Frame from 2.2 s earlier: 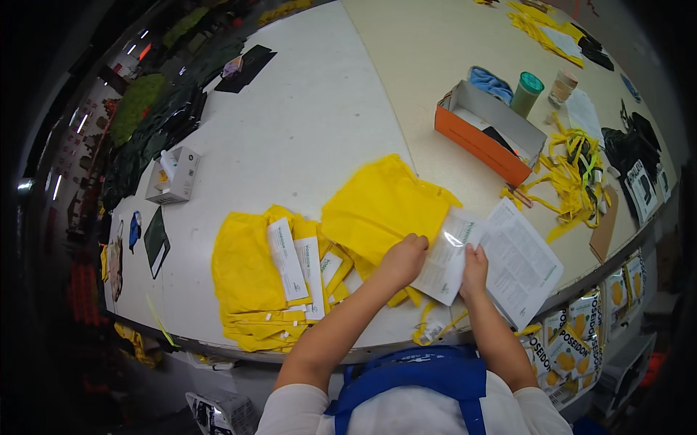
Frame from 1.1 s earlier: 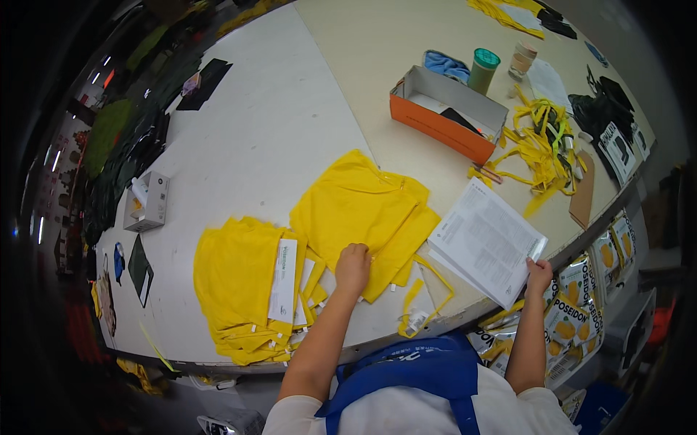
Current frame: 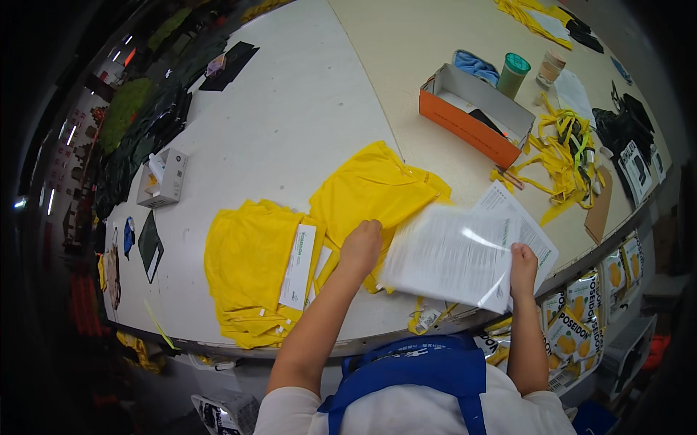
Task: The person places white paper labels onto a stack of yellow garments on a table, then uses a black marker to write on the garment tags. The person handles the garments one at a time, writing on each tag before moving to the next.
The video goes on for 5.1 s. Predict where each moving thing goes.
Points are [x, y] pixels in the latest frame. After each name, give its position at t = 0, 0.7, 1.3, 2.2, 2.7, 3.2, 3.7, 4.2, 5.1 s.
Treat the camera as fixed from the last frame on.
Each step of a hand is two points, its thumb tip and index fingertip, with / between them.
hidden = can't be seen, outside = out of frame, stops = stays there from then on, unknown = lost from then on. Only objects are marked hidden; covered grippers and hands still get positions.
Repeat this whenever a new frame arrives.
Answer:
yellow fabric garment: [370, 196] [377, 200] [391, 213] [228, 238] [208, 250] stops
yellow fabric garment: hidden hidden hidden [354, 224] [376, 205] [377, 195] [376, 195] [384, 201] [275, 226]
white printed sheet: [455, 256] [449, 233] [485, 241] [264, 249] [227, 214] stops
white printed sheet: [528, 231] [528, 231] [528, 231] [485, 224] [481, 268] [457, 248] [457, 241] [460, 244] [349, 254]
left hand: [377, 233]/[379, 227] [421, 251]/[433, 236] [472, 247]/[493, 224] [215, 257]/[217, 237] [383, 247]/[379, 242] [376, 232]/[376, 230] [394, 235]/[393, 231] [414, 241]/[413, 237] [316, 272]/[313, 265]
right hand: [515, 245]/[509, 252] [465, 221]/[469, 229] [507, 220]/[504, 218] [569, 218]/[564, 217] [540, 250]/[537, 251] [518, 232]/[515, 234] [517, 234]/[513, 233] [496, 239]/[493, 238] [406, 249]/[401, 234]

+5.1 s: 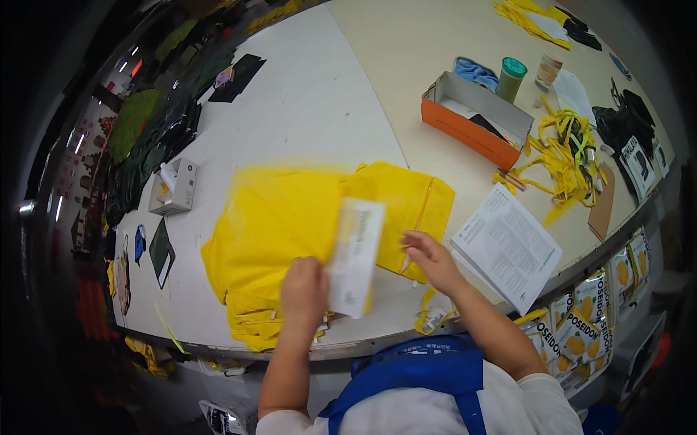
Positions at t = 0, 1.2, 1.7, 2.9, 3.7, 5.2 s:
yellow fabric garment: [283, 231] [270, 256] stops
yellow fabric garment: [414, 212] [390, 216] [390, 221] [387, 219] [380, 210] [248, 274]
white printed sheet: [355, 257] [316, 259] stops
white printed sheet: [509, 246] [509, 245] [513, 245] [513, 243] [461, 236] [294, 275]
yellow fabric strip: [433, 312] [433, 312] [433, 312] [433, 312] [433, 312] [420, 232]
left hand: [323, 274]/[320, 267] [358, 240]/[368, 226] [386, 249]/[399, 237] [392, 248]/[400, 234] [400, 240]/[396, 232] [289, 296]/[286, 288]
right hand: [410, 251]/[405, 237] [539, 266]/[551, 267] [564, 264]/[567, 259] [561, 260]/[563, 261] [506, 234]/[505, 231] [446, 257]/[450, 245]

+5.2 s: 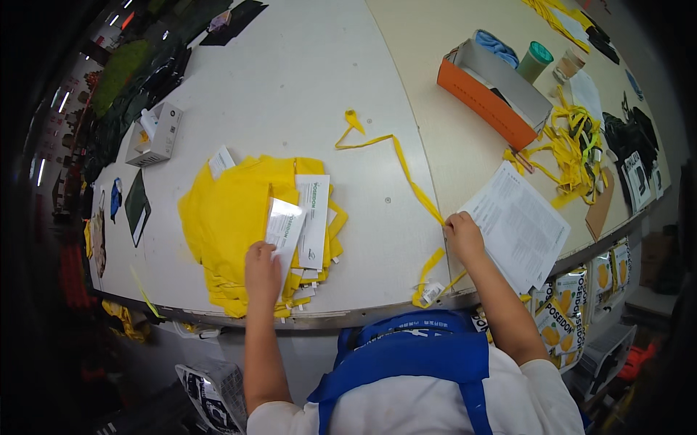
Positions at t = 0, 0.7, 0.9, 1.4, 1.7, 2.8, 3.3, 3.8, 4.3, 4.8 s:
yellow fabric garment: [231, 231] [234, 237] [234, 237] [234, 237] [239, 234] [267, 258] [264, 255] [247, 234] [303, 162] [286, 155]
white printed sheet: [313, 220] [313, 220] [313, 220] [313, 220] [320, 233] hidden hidden [327, 270] [366, 248] hidden
white printed sheet: [283, 234] [281, 247] [281, 247] [281, 247] [295, 241] [312, 304] [303, 300] [291, 278] [325, 221] [306, 223]
yellow fabric strip: [423, 198] [658, 127] [649, 120] hidden hidden hidden hidden hidden hidden hidden
stack of yellow garments: [259, 237] [259, 237] [259, 237] [253, 241] [242, 239] [251, 248] [249, 248] [257, 241] [311, 179] [285, 173]
left hand: [276, 258]/[273, 248] [328, 272]/[324, 257] [324, 278]/[319, 263] [262, 311]/[261, 312] [259, 302]/[261, 298] [252, 285]/[246, 285] [266, 298]/[260, 293] [253, 276]/[247, 276] [251, 187]/[255, 194] [164, 153]/[158, 148]

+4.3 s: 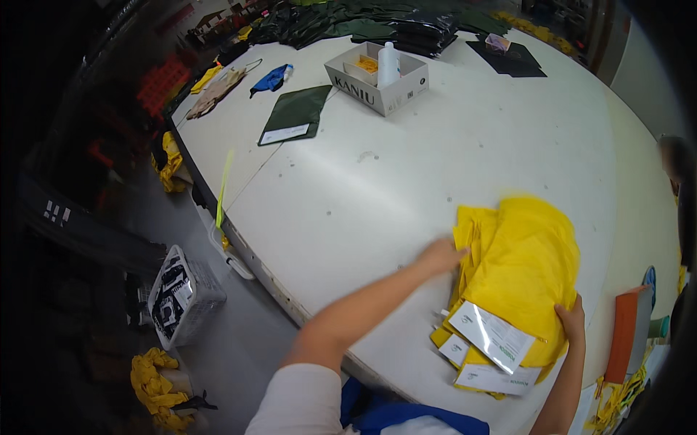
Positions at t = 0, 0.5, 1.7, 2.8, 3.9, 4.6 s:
yellow fabric garment: [523, 277] [528, 269] [528, 253] stops
white printed sheet: [491, 336] [496, 340] hidden hidden hidden [472, 311]
stack of yellow garments: [512, 294] [513, 283] [516, 269] stops
white KANIU cardboard box: [377, 78] [376, 76] [390, 157] [394, 166] [398, 158] [395, 149]
white plastic bottle: [388, 65] [388, 66] [420, 146] [410, 138] [370, 140] [375, 119]
yellow measuring tape: hidden hidden [359, 157] [387, 105] stops
left hand: [469, 252]/[455, 252] [388, 106]/[385, 95] [389, 240]/[404, 221] [391, 240]/[401, 223] [378, 210]/[373, 161] [394, 214]/[401, 199]
right hand: [559, 308]/[573, 291] [547, 305]/[574, 281] [386, 182]/[383, 171] [412, 173]/[434, 143] [422, 164]/[425, 160] [501, 261]/[507, 254]

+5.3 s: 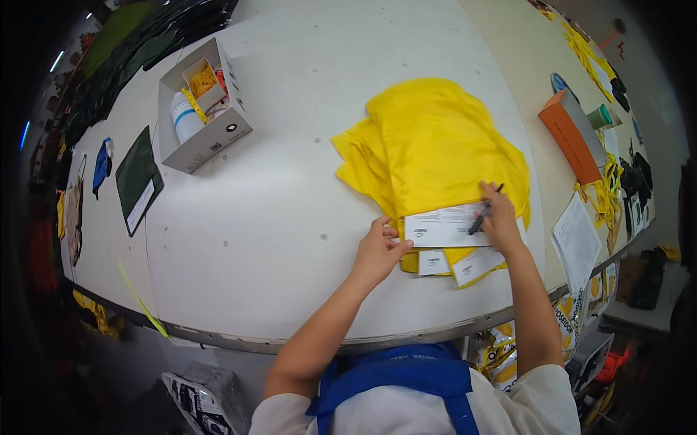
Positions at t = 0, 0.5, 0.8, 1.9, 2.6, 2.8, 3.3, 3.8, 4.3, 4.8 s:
yellow fabric garment: hidden hidden hidden hidden [421, 181] [421, 181] [438, 193] stops
yellow fabric garment: [444, 163] [485, 180] [485, 179] [473, 180] [474, 169] [486, 153] stops
white printed sheet: [446, 226] [488, 245] [478, 241] [491, 235] [476, 237] [495, 223] [511, 216] stops
black marker: [486, 209] [533, 221] [503, 240] [463, 250] [481, 220] [500, 205] [493, 278] [489, 285] [496, 282] [508, 238]
left hand: [406, 244]/[389, 220] [443, 238]/[434, 229] [472, 271]/[468, 265] [422, 258]/[424, 259] [440, 255]/[439, 251] [436, 266]/[433, 263] [452, 290]/[454, 287] [451, 291]/[456, 286] [453, 290]/[456, 287] [454, 263]/[454, 256]
right hand: [483, 212]/[486, 188] [528, 216]/[512, 216] [491, 245]/[486, 250] [440, 258]/[446, 252] [474, 221]/[472, 204] [493, 206]/[491, 190] [475, 284]/[478, 278] [471, 290]/[475, 285] [476, 284]/[478, 279] [495, 234]/[496, 227]

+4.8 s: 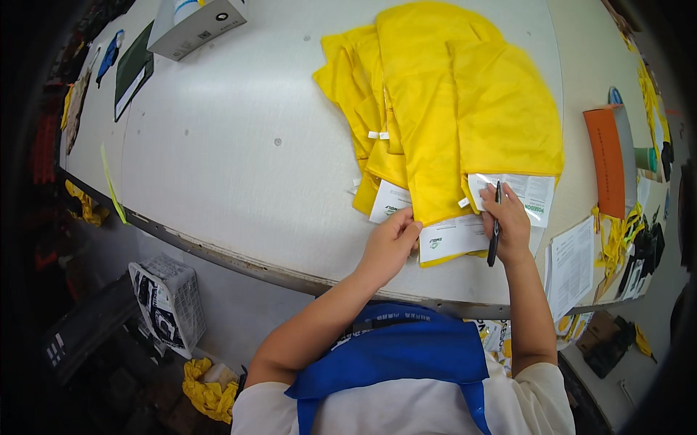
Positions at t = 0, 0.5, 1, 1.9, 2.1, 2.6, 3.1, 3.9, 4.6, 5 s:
yellow fabric garment: hidden [480, 66] [455, 76] [455, 77] [471, 71] stops
yellow fabric garment: [506, 114] [371, 135] [261, 144] stops
white printed sheet: hidden [492, 140] [457, 158] [485, 151] [511, 140] stops
white printed sheet: [514, 198] [364, 231] [258, 231] stops
black marker: [495, 224] [512, 192] [510, 170] [428, 150] [461, 148] [417, 146] [450, 147] [437, 226] [448, 205] [433, 222]
left hand: [420, 224]/[425, 216] [308, 201]/[309, 183] [339, 165]/[334, 147] [393, 161]/[394, 156] [375, 151]/[373, 148] [371, 141]/[376, 147] [383, 176]/[376, 178] [385, 212]/[395, 211] [389, 215]/[396, 210] [387, 215]/[392, 215]
right hand: [483, 212]/[487, 204] [488, 194]/[502, 166] [485, 158]/[485, 144] [416, 149]/[411, 129] [439, 142]/[432, 122] [395, 143]/[398, 138] [423, 137]/[419, 126] [410, 224]/[414, 215] [418, 203]/[424, 191] [405, 222]/[414, 215]

